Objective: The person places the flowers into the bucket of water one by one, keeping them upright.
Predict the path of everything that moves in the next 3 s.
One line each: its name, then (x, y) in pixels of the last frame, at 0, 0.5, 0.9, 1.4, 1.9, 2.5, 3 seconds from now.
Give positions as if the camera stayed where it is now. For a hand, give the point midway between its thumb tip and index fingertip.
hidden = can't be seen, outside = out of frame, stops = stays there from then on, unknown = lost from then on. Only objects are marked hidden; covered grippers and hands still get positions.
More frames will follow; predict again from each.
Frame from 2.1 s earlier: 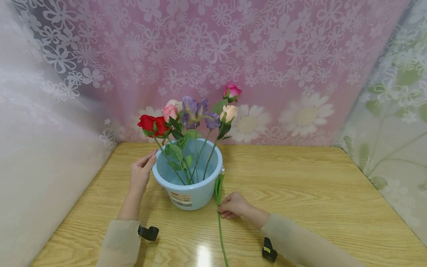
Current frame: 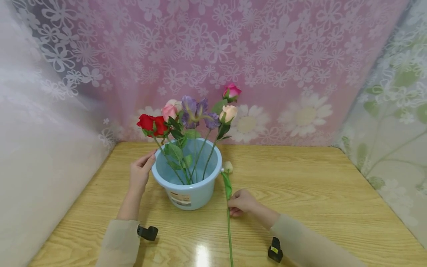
white tulip with green stem: (228, 202) (238, 195) (246, 185) (249, 168) (254, 138) (233, 120) (212, 147)
right hand: (233, 205) (242, 196) (249, 188) (252, 174) (254, 146) (232, 129) (215, 155)

